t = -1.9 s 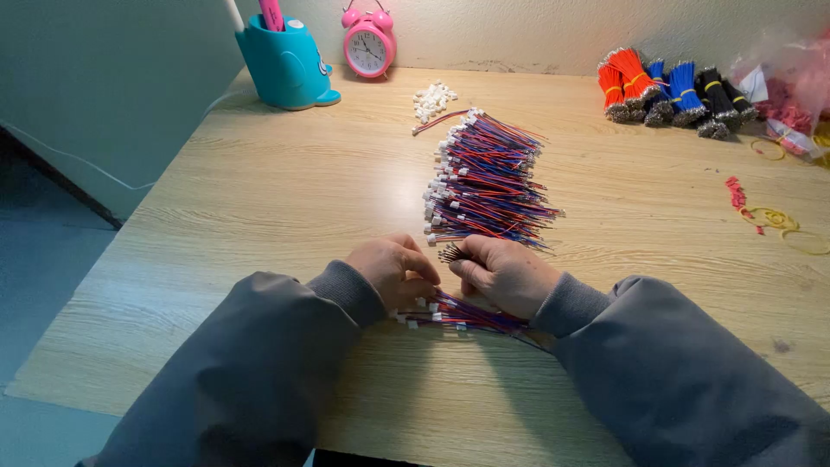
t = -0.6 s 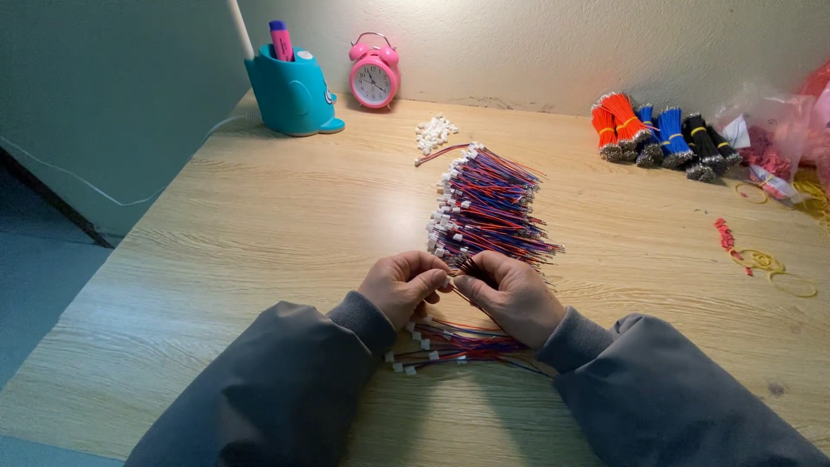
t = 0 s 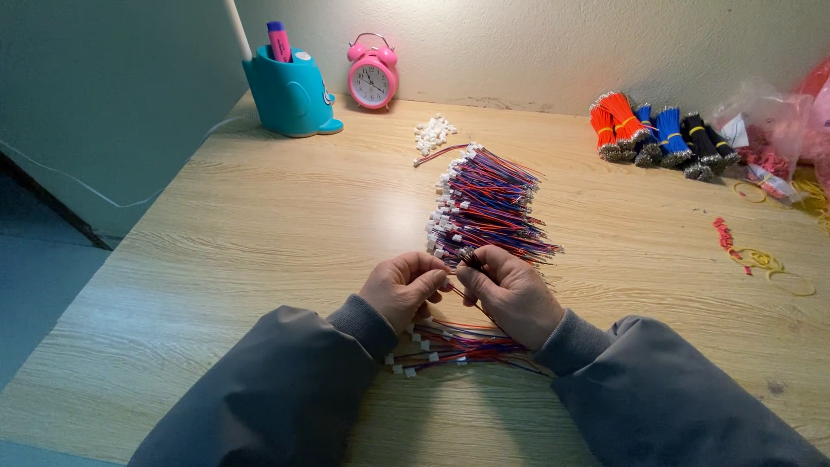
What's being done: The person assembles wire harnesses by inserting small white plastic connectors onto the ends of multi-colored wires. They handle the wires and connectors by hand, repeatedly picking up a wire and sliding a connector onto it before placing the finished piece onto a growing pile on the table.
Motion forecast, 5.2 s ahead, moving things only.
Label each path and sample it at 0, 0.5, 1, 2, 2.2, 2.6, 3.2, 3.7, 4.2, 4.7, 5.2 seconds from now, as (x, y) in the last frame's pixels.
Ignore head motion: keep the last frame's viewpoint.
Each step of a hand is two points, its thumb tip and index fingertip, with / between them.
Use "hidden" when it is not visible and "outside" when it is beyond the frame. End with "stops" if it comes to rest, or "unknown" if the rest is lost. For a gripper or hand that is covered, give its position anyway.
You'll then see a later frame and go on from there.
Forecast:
bunch of black wires: (471, 259) (476, 266) (477, 269) (476, 270) (473, 271) (470, 274) (506, 227) (474, 286) (498, 261) (468, 282) (468, 283)
wire harness with white connector: (467, 297) (455, 284) (455, 283) (455, 284) (454, 284) (452, 283) (469, 291) (458, 282) (462, 272) hidden hidden
left hand: (446, 272)/(446, 270) (441, 268)/(443, 264) (438, 270)/(442, 264) (440, 271)/(443, 265) (441, 271)/(444, 266) (449, 278)/(449, 272) (432, 261)/(434, 256) (430, 256)/(433, 252) (431, 321)/(430, 310) (429, 316)/(432, 306) (441, 290)/(443, 282)
right hand: (455, 268)/(453, 274) (456, 275)/(458, 277) (463, 281)/(463, 286) (462, 278)/(465, 285) (462, 279)/(463, 287) (459, 279)/(459, 287) (500, 230)/(492, 233) (467, 303)/(479, 287) (484, 271)/(492, 265) (462, 289)/(461, 299) (461, 290)/(458, 300)

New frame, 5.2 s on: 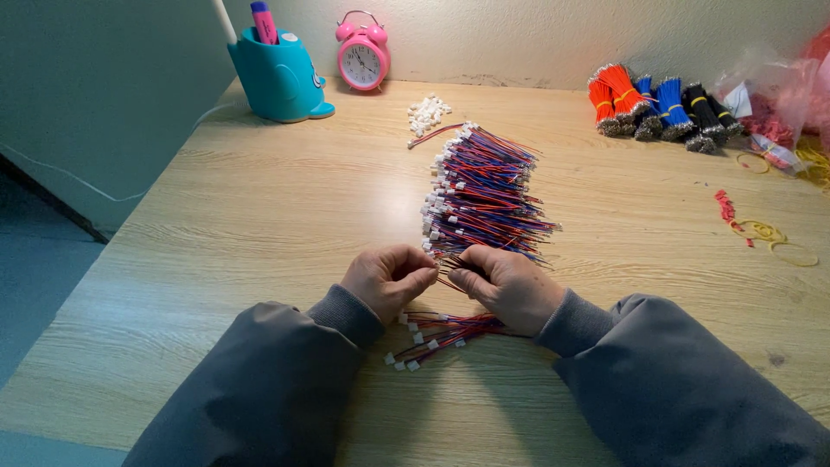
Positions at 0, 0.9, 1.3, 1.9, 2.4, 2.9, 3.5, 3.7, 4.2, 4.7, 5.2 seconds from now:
bunch of black wires: (463, 263) (473, 256) (474, 256) (471, 259) (468, 260) (459, 239) (469, 242) (463, 259) (474, 256) (477, 247) (461, 264)
wire harness with white connector: (450, 284) (444, 267) (443, 270) (443, 271) (443, 271) (459, 271) (452, 267) (446, 261) (446, 261) (446, 261) hidden
wire harness with white connector: hidden hidden hidden hidden hidden hidden hidden hidden hidden (462, 309) (454, 294)
left hand: (436, 272)/(439, 264) (433, 271)/(434, 254) (432, 266)/(432, 253) (429, 271)/(427, 250) (433, 271)/(429, 253) (434, 263)/(429, 246) (428, 272)/(429, 257) (444, 317)/(440, 299) (449, 320)/(444, 312) (439, 298)/(443, 289) (438, 268)/(436, 258)
right hand: (456, 271)/(454, 281) (456, 270)/(457, 270) (455, 265)/(456, 268) (452, 270)/(452, 272) (455, 272)/(456, 275) (464, 247)/(457, 252) (469, 247)/(468, 259) (464, 265)/(467, 272) (472, 264)/(474, 270) (478, 255)/(478, 262) (459, 275)/(458, 283)

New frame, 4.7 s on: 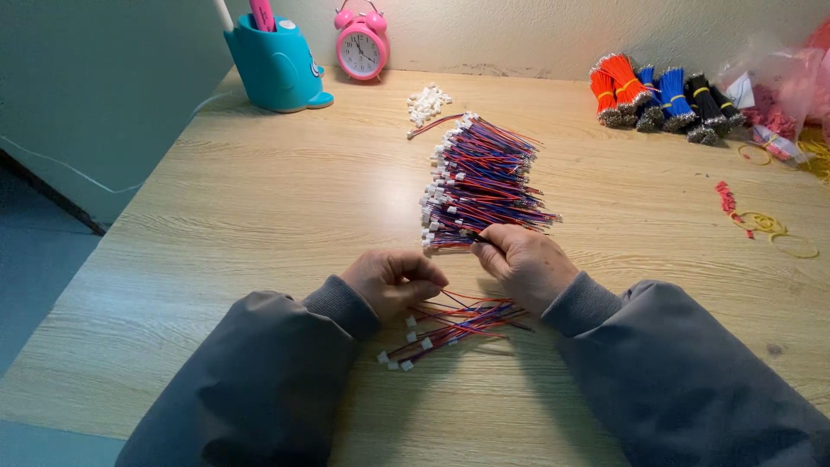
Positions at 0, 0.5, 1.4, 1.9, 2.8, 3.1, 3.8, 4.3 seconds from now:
bunch of black wires: (477, 237) (462, 255) (473, 249) (475, 252) (474, 252) (473, 253) (464, 257) (492, 205)
wire harness with white connector: (462, 300) (454, 285) (456, 285) (457, 281) (457, 278) (457, 278) (446, 264) (466, 272)
left hand: (439, 288)/(443, 279) (438, 259)/(436, 249) (436, 253)/(435, 250) (433, 252)/(433, 248) (431, 249)/(435, 247) (432, 249)/(434, 246) (436, 255)/(435, 250) (436, 245)/(433, 241)
right hand: (479, 245)/(478, 253) (459, 266)/(458, 273) (456, 260)/(455, 266) (457, 260)/(456, 267) (457, 258)/(455, 269) (455, 256)/(454, 270) (454, 259)/(451, 272) (486, 209)/(477, 217)

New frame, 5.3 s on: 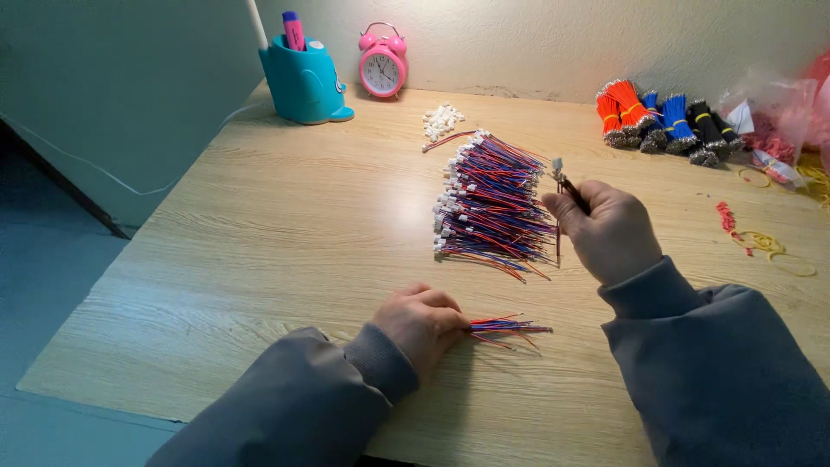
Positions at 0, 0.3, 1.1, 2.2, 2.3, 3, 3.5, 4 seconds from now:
bunch of black wires: (573, 193) (497, 203) (465, 267) (474, 256) (474, 255) (475, 253) (475, 255) (470, 259)
small bunch of red-blue wires with connectors: (482, 328) (464, 326) stops
wire harness with white connector: hidden hidden (458, 311) (465, 291) (466, 290) (461, 280) (454, 273) (450, 268)
left hand: (470, 330)/(471, 329) (414, 286)/(420, 267) (432, 298)/(433, 290) (443, 264)/(442, 259) (444, 266)/(443, 262) (436, 259)/(438, 253) stops
right hand: (540, 202)/(544, 211) (499, 213)/(501, 215) (460, 272)/(459, 284) (457, 265)/(457, 270) stops

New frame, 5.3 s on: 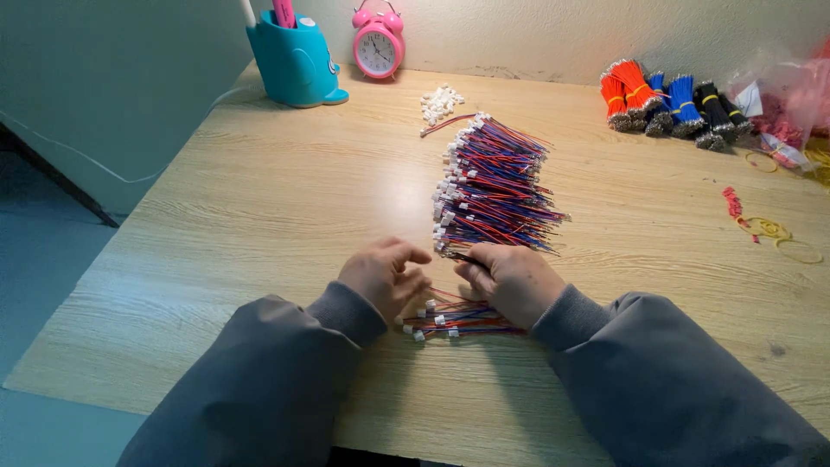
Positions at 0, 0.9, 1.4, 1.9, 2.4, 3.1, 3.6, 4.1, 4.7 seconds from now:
bunch of black wires: (466, 258) (492, 243) (513, 233) (477, 238) (482, 239) (504, 229) (494, 239) (490, 245) (489, 244)
small bunch of red-blue wires with connectors: (464, 320) (491, 322) (486, 350) (470, 342) stops
wire harness with white connector: hidden hidden hidden (481, 268) (481, 273) (490, 271) (468, 254) stops
left hand: (424, 274)/(427, 258) (481, 322)/(472, 315) (465, 345)/(465, 349) (460, 256)/(458, 240) (459, 251)/(455, 247) (454, 253)/(451, 243) stops
right hand: (464, 267)/(468, 275) (484, 258)/(483, 278) (501, 253)/(499, 244) (482, 247)/(483, 260) (469, 250)/(467, 254) (491, 233)/(490, 236) (484, 242)/(479, 249) (483, 249)/(479, 258) (481, 248)/(478, 254)

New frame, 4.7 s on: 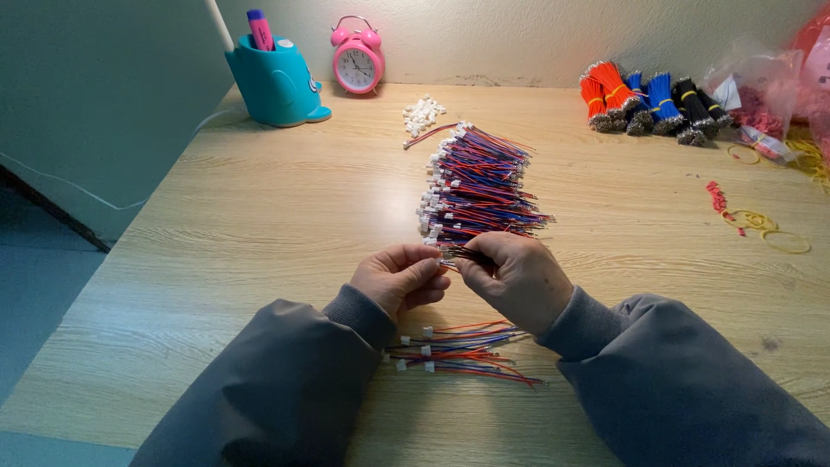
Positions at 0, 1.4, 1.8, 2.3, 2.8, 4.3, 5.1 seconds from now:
bunch of black wires: (471, 254) (495, 221) (453, 263) (453, 265) (473, 266) (472, 264) (503, 210)
wire harness with white connector: hidden hidden (459, 333) (448, 284) (449, 277) (449, 278) (478, 275)
left hand: (436, 264)/(437, 254) (425, 270)/(427, 243) (435, 331)/(431, 319) (430, 280)/(433, 266) (438, 275)/(442, 267) (435, 275)/(434, 257) (433, 259)/(432, 243)
right hand: (463, 259)/(461, 265) (487, 224)/(484, 213) (458, 274)/(455, 275) (459, 276)/(453, 282) (459, 276)/(456, 276) (464, 277)/(460, 278) (498, 216)/(491, 215)

